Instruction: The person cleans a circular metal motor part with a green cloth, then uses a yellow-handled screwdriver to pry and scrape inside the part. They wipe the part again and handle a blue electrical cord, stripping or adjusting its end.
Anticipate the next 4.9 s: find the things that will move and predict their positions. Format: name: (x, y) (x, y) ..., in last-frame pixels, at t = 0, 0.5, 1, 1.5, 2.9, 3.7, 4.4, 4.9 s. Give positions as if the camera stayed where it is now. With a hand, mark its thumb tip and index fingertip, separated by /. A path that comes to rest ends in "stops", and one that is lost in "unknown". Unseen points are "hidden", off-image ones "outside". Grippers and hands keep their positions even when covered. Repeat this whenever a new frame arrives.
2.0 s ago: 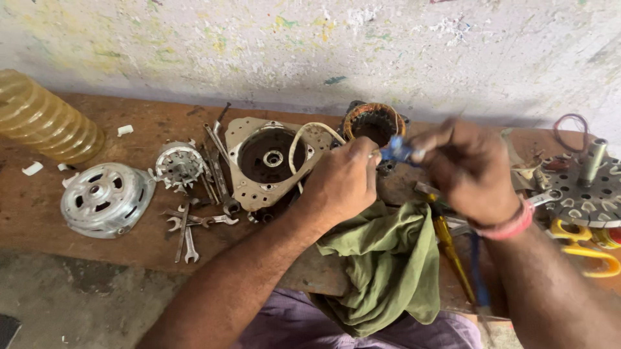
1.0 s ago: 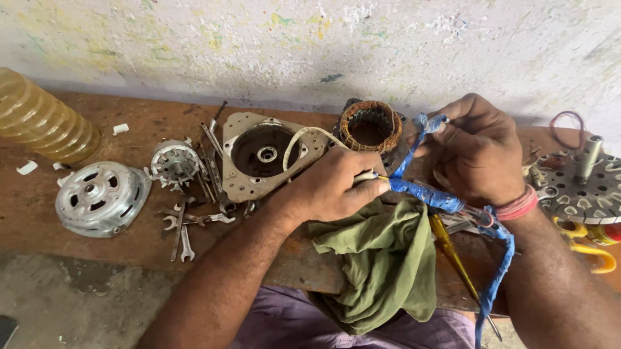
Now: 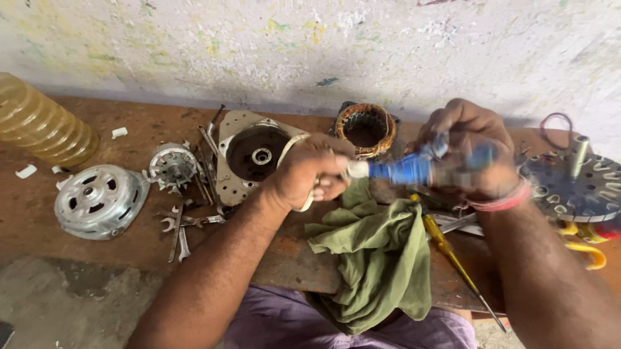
electrical cord with blue wrapping: (393, 172) (395, 192) (386, 163) (379, 126) (399, 153) (395, 182) (381, 154) (374, 133)
strip of blue tape: (437, 145) (415, 148) (393, 153) (384, 153) hidden (398, 153) (430, 136) (426, 154)
left hand: (342, 161)/(353, 166) (377, 179)/(369, 169) (374, 175)/(368, 163) (343, 130)/(340, 137) (355, 156)/(354, 169) (378, 174)/(377, 162) (362, 159)/(355, 162) (337, 132)/(341, 149)
right hand: (474, 141)/(452, 138) (425, 140)/(413, 136) (405, 159)/(390, 140) (395, 160)/(394, 151) (425, 142)/(416, 134) (396, 161)/(389, 166) (437, 124)/(420, 148) (428, 162)/(415, 163)

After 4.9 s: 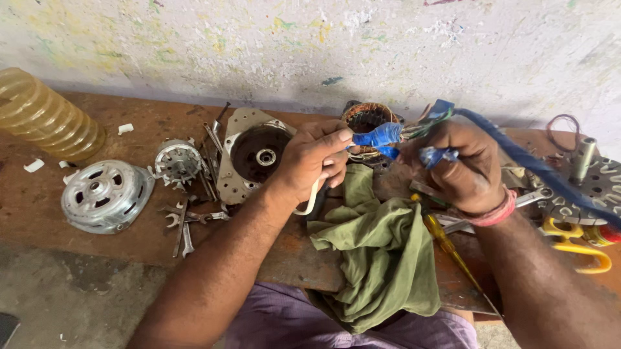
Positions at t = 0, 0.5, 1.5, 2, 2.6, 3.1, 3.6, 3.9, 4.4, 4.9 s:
electrical cord with blue wrapping: (383, 135) (394, 197) (386, 160) (387, 142) (403, 187) (402, 186) (411, 192) (384, 159) (407, 207) (383, 135)
strip of blue tape: (435, 156) (459, 122) (398, 159) (395, 189) (413, 149) (440, 151) (435, 138) (427, 168) (454, 129) (431, 172)
left hand: (346, 133)/(350, 149) (375, 187)/(370, 183) (371, 168)/(368, 155) (360, 151)/(358, 153) (378, 196)/(373, 191) (385, 194)/(382, 182) (388, 200)/(369, 198) (371, 160)/(358, 176) (375, 201)/(364, 218) (355, 139)/(353, 163)
right hand: (437, 164)/(424, 165) (471, 122)/(465, 135) (408, 163)/(394, 148) (404, 192)/(398, 189) (421, 149)/(412, 141) (434, 151)/(423, 157) (436, 144)/(425, 144) (424, 168)/(415, 182) (454, 119)/(452, 131) (426, 171)/(420, 191)

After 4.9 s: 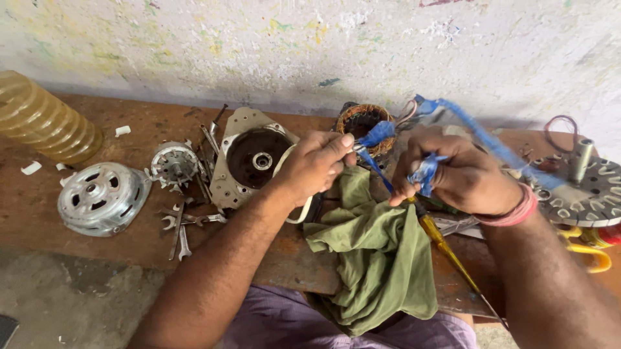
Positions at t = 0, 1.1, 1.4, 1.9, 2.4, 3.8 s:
electrical cord with blue wrapping: (378, 134) (380, 155) (378, 152) (379, 173) (369, 124) (358, 127)
strip of blue tape: (425, 171) (472, 139) (403, 169) (396, 165) (389, 171) (400, 198)
left hand: (350, 138)/(348, 163) (358, 159)/(347, 165) (356, 152)/(352, 149) (374, 185)/(368, 164) (347, 132)/(342, 143) (342, 131)/(351, 149)
right hand: (420, 171)/(415, 190) (472, 136)/(454, 125) (401, 175)/(404, 158) (401, 170)/(389, 163) (405, 170)/(396, 168) (398, 190)/(391, 203)

